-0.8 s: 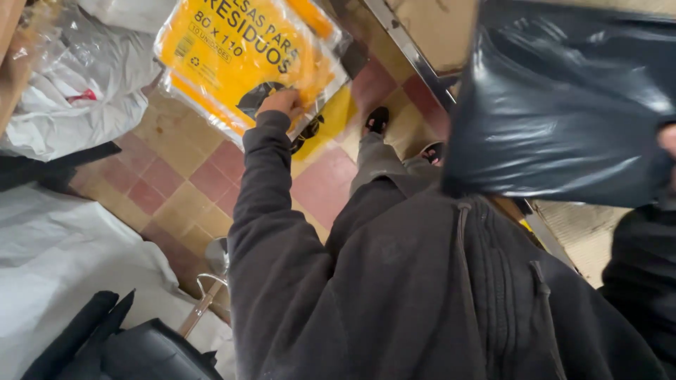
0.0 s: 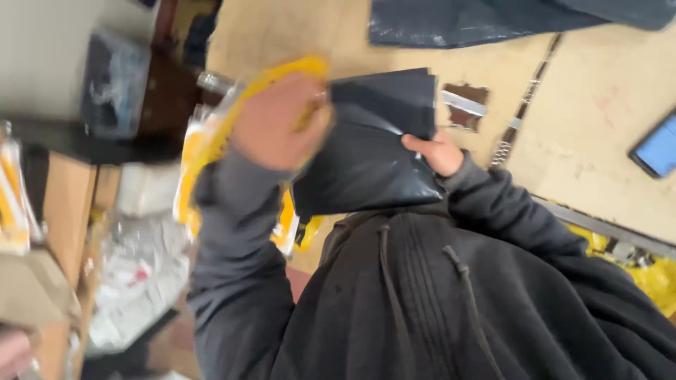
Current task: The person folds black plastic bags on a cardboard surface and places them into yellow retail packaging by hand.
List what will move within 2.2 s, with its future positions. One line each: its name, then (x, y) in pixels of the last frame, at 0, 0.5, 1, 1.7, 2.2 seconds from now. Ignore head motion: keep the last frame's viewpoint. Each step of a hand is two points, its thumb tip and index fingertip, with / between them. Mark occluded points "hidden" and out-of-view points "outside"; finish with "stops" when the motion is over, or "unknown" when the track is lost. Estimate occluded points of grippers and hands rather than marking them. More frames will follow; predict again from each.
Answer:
folded black plastic bags: (370, 142) (504, 156) (499, 153) (495, 129) (433, 157)
yellow retail packaging bag: (248, 111) (352, 44) (364, 58) (359, 107) (383, 67)
left hand: (328, 107)/(328, 98) (421, 73)/(421, 71) (409, 102)/(404, 84) (397, 156)/(393, 146) (358, 148)/(353, 148)
right hand: (405, 140)/(408, 126) (548, 173)/(560, 158) (550, 145)/(547, 125) (549, 121)/(544, 108) (509, 208)/(500, 208)

